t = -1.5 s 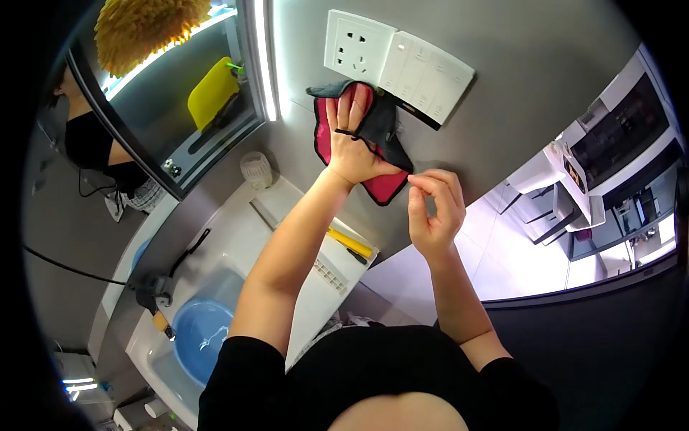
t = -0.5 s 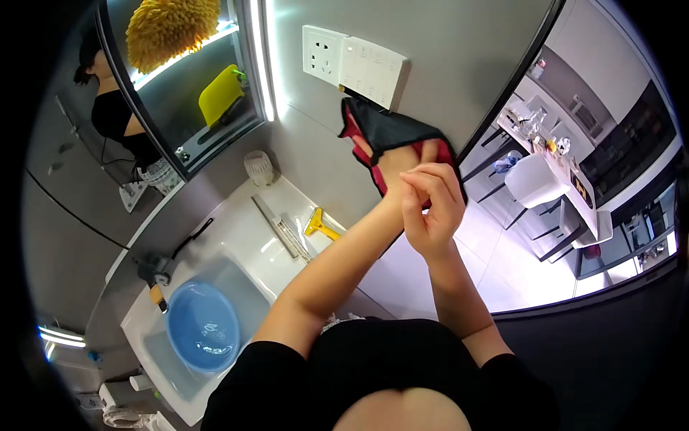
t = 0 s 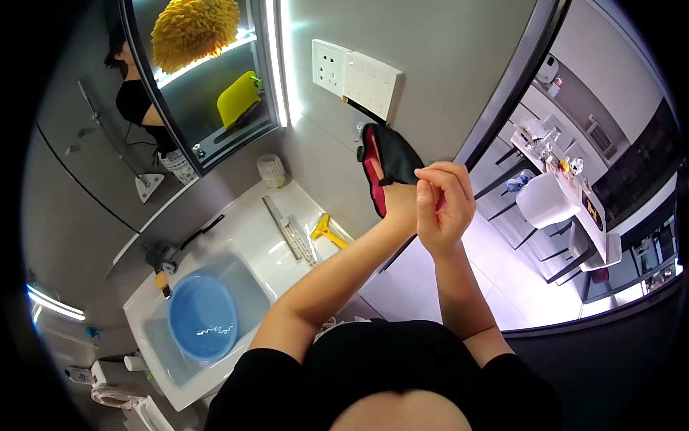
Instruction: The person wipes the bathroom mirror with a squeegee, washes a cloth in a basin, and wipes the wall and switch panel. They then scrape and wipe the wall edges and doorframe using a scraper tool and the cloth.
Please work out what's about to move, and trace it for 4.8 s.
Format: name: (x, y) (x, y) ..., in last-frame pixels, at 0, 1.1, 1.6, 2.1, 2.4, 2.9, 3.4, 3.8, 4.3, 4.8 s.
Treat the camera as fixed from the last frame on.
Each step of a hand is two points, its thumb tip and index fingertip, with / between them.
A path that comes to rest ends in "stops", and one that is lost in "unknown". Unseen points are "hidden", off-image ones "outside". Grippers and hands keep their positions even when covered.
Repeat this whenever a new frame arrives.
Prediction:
red and dark grey cloth: (392, 162) (369, 147) (365, 150) (380, 168) (359, 147) (363, 132) (372, 119) (375, 154) (379, 126) (397, 128)
left hand: (439, 186)/(435, 186) (390, 167)/(389, 161) (388, 168)/(383, 161) (412, 191)/(404, 164) (389, 166)/(390, 144) (396, 161)/(385, 137) (402, 152)/(394, 144) (397, 178)/(392, 169) (405, 163)/(393, 148) (437, 176)/(410, 105)

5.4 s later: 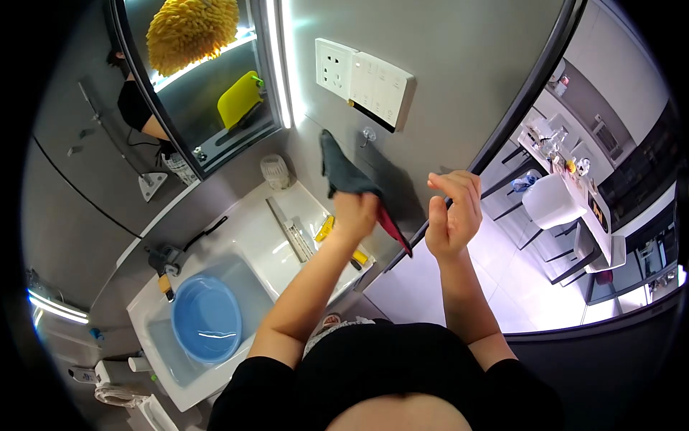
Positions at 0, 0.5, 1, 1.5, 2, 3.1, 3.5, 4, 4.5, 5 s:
red and dark grey cloth: (353, 181) (318, 118) (333, 91) (422, 143) (393, 183) (402, 186) (360, 193) (319, 126) (297, 66) outside
left hand: (372, 188)/(367, 164) (326, 101)/(324, 81) (343, 79)/(334, 64) (450, 201)/(435, 101) (422, 220)/(399, 203) (358, 217)/(360, 205) (368, 194)/(356, 165) (340, 128)/(316, 108) (315, 73)/(303, 56) (348, 28)/outside
right hand: (432, 193)/(434, 180) (433, 193)/(433, 179) (431, 194)/(433, 180) (434, 198)/(438, 182) (402, 266)/(408, 259) (393, 219)/(386, 205) (357, 178)/(346, 165) (387, 173)/(389, 172) (417, 157)/(415, 156) (416, 157)/(417, 157)

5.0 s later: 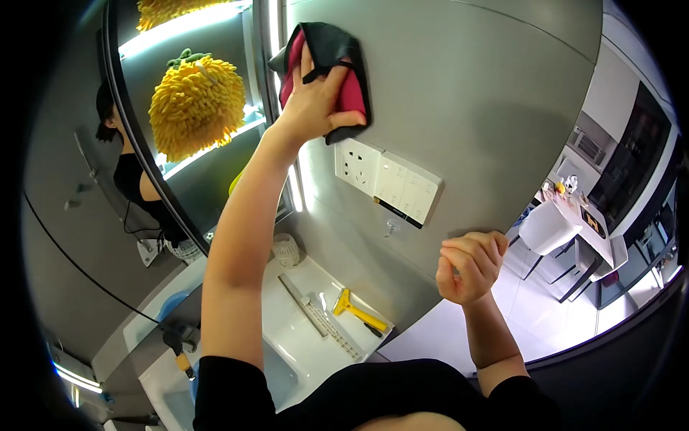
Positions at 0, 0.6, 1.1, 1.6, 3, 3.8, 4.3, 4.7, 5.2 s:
red and dark grey cloth: (328, 75) (512, 141) (345, 28) outside (249, 365) (224, 330) (280, 330) (291, 374) (272, 290)
white long-handled squeegee: (317, 316) (317, 316) (317, 316) (317, 316) (317, 316) (299, 341) (305, 371) (326, 371) (315, 307)
left hand: (367, 120)/(345, 60) (510, 220)/(537, 178) (385, 41)/(337, 12) (437, 15)/outside (284, 348)/(254, 337) (223, 312)/(226, 299) (298, 331)/(273, 268) (269, 303)/(300, 248) (286, 96)/(249, 65)
right hand: (448, 254)/(450, 255) (460, 259)/(466, 257) (468, 247)/(470, 247) (468, 250)/(471, 248) (350, 354)/(350, 343) (336, 367)/(336, 364) (307, 371)/(307, 366) (313, 343)/(314, 333) (326, 316)/(329, 293)

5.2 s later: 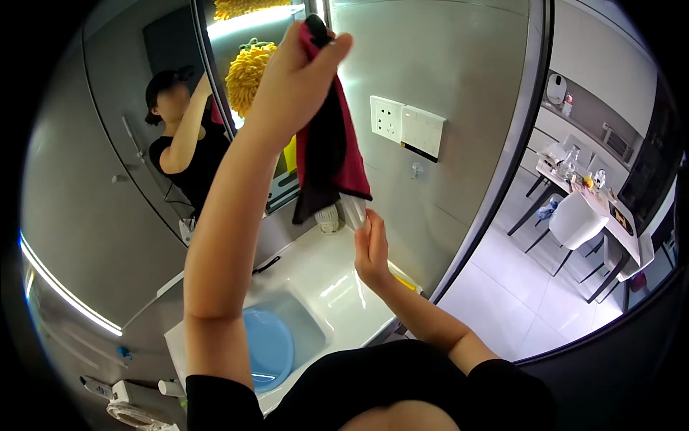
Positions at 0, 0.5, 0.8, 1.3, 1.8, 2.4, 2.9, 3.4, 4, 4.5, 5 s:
red and dark grey cloth: (328, 140) (313, 94) (388, 33) outside outside (412, 16) hidden hidden outside hidden hidden
white long-handled squeegee: (351, 209) (408, 131) (433, 63) outside outside (482, 53) hidden hidden outside hidden hidden
left hand: (347, 39)/(329, 32) (227, 29)/(248, 32) (295, 58)/(309, 63) (305, 55)/(341, 64) (300, 65)/(336, 76) (347, 68)/(381, 84) (341, 23)/(389, 40) (304, 24)/(359, 38) (284, 13)/(333, 26) outside (253, 2)/(301, 10)
right hand: (359, 232)/(363, 213) (418, 167)/(408, 140) (467, 88)/(448, 56) outside outside (518, 80)/(495, 42) unknown

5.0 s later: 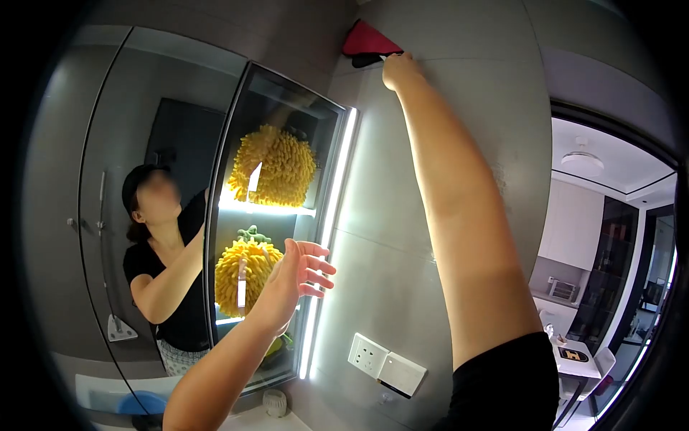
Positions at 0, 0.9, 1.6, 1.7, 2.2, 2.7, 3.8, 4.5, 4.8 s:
red and dark grey cloth: (367, 43) (549, 22) (399, 126) (421, 126) (555, 72) (535, 187) (499, 410) (490, 415) (470, 377)
white long-handled squeegee: (385, 57) (550, 28) (435, 155) (461, 157) (570, 83) (581, 219) (532, 421) outside (484, 415)
left hand: (287, 234)/(327, 257) (324, 276)/(364, 295) (370, 350)/(401, 370) (385, 355)/(414, 374) (408, 362)/(431, 378) (454, 363)/(467, 366) (480, 388)/(474, 381) (505, 423)/(503, 407) outside/(476, 405)
right hand: (395, 71)/(395, 63) (544, 55)/(551, 49) (457, 177)/(452, 148) (483, 183)/(477, 149) (581, 117)/(579, 95) (606, 260)/(598, 224) (541, 429)/(545, 417) outside outside/(493, 426)

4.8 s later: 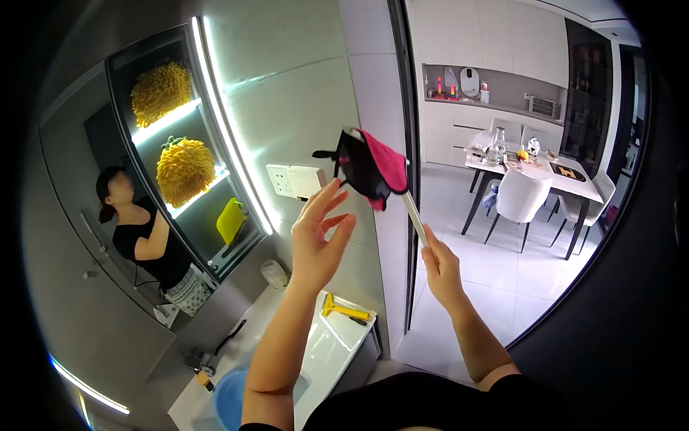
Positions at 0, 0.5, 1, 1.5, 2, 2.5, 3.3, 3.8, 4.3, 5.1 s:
red and dark grey cloth: (371, 167) (388, 29) outside outside outside (367, 112) (374, 59) (386, 204) (379, 153) (384, 289)
white long-handled squeegee: (411, 210) (416, 53) outside outside outside (400, 156) (398, 82) (411, 198) (410, 150) (416, 296)
left hand: (351, 218)/(340, 182) (372, 182)/(357, 154) (405, 146)/(389, 121) (359, 162)/(343, 143) (359, 170)/(348, 151) (360, 184)/(345, 161) (356, 181)/(344, 164) (365, 177)/(359, 166) (342, 131)/(338, 132) (358, 249)/(347, 241)
right hand: (425, 250)/(428, 224) (437, 92)/(428, 92) (432, 2)/(426, 12) outside outside (416, 176)/(412, 152) (418, 107)/(412, 90) (424, 197)/(414, 186) (431, 161)/(426, 150) (431, 307)/(434, 305)

